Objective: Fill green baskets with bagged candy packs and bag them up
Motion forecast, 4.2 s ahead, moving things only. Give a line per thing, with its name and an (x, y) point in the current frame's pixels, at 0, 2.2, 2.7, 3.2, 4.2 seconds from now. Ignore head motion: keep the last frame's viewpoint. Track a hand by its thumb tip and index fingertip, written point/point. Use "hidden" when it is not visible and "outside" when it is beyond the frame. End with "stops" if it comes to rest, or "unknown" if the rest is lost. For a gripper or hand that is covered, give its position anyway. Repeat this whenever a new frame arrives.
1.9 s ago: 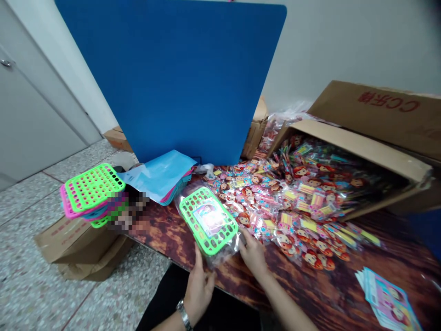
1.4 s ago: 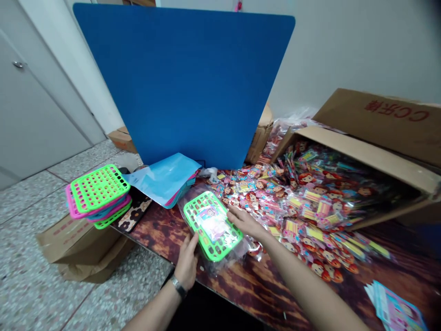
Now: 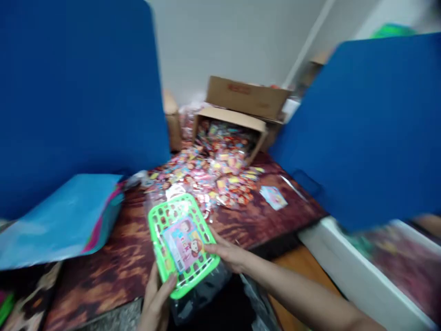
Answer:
light blue plastic bags: (59, 219) (59, 219) (55, 222) (52, 221) (45, 216)
left hand: (175, 269)/(167, 249) (155, 286)/(164, 288) unknown

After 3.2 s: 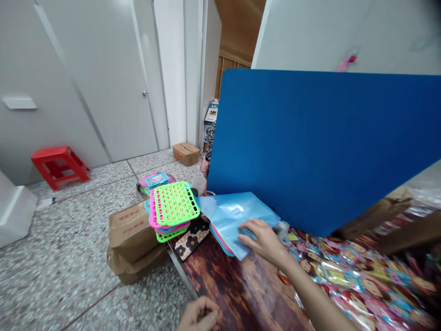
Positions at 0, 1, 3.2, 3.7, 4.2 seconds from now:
light blue plastic bags: (238, 217) (238, 211) (208, 201) stops
empty green basket: hidden (231, 232) (231, 232) (245, 220) (245, 222)
left hand: (219, 313)/(218, 317) (211, 241)/(210, 236) (214, 231)/(214, 223) unknown
right hand: (240, 234)/(240, 230) (248, 235)/(235, 224) (238, 239)/(232, 238) (240, 244)/(233, 241) (241, 252)/(232, 241)

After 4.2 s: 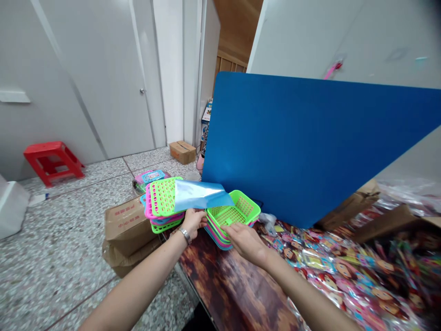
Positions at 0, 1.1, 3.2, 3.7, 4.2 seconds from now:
empty green basket: (234, 211) (232, 215) (269, 315) (265, 288) (275, 288)
right hand: (229, 238)/(222, 229) (251, 205)/(252, 201) (303, 315)/(297, 299) outside/(341, 311) outside

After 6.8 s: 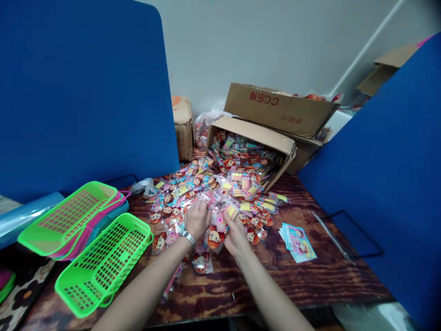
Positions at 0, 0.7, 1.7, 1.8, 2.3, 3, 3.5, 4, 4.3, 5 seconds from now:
bunch of bagged candy packs: (220, 228) (195, 253) (200, 274) (196, 274) (179, 287) (174, 293) (164, 283) (164, 289) (166, 291) (165, 294)
left hand: (208, 210)/(208, 210) (164, 293)/(166, 277) (174, 245)/(178, 237) (177, 246)/(177, 240) (168, 270)/(158, 259) (165, 287)/(155, 264) (159, 292)/(153, 267) (161, 301)/(144, 273) (163, 304)/(147, 272) (159, 303)/(147, 276)
right hand: (224, 213)/(225, 207) (184, 252)/(185, 242) (189, 261)/(193, 248) (188, 256)/(193, 243) (165, 270)/(170, 254) (159, 271)/(165, 255) (171, 299)/(160, 268) (180, 300)/(170, 273) (183, 297)/(172, 273) (170, 285)/(169, 287)

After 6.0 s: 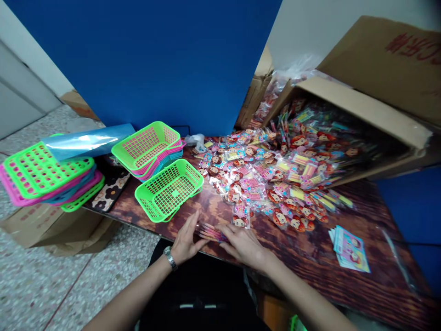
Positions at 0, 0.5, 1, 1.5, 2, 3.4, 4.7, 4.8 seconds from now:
bunch of bagged candy packs: (212, 233) (219, 237) (221, 241) (223, 243) (222, 243) (223, 244) (218, 250) (218, 249)
bunch of bagged candy packs: hidden hidden hidden hidden hidden (241, 178) (230, 228) (230, 227)
left hand: (207, 237)/(197, 212) (207, 239)/(213, 231) (206, 241)/(214, 233) (210, 244)/(216, 234) (210, 244)/(216, 234) (212, 246)/(216, 236) (206, 249)/(213, 242) (206, 250)/(213, 242)
right hand: (224, 242)/(215, 228) (238, 221)/(233, 212) (248, 200)/(249, 191) (275, 205)/(282, 195) (285, 206)/(280, 193) (232, 174)/(233, 170) (230, 231)/(225, 222) (231, 233)/(227, 222)

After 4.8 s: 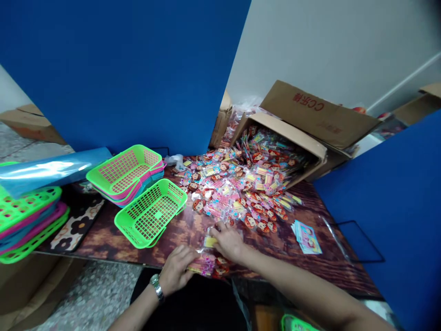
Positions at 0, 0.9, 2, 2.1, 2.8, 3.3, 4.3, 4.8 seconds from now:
bunch of bagged candy packs: (216, 240) (224, 206) (216, 226) (219, 227) (209, 229) (201, 241) (204, 243) (206, 243)
right hand: (217, 246)/(212, 236) (222, 202)/(222, 198) (218, 224)/(209, 224) (223, 224)/(211, 218) (210, 226)/(211, 227) (200, 246)/(192, 222) (209, 246)/(202, 235) (212, 253)/(206, 234)

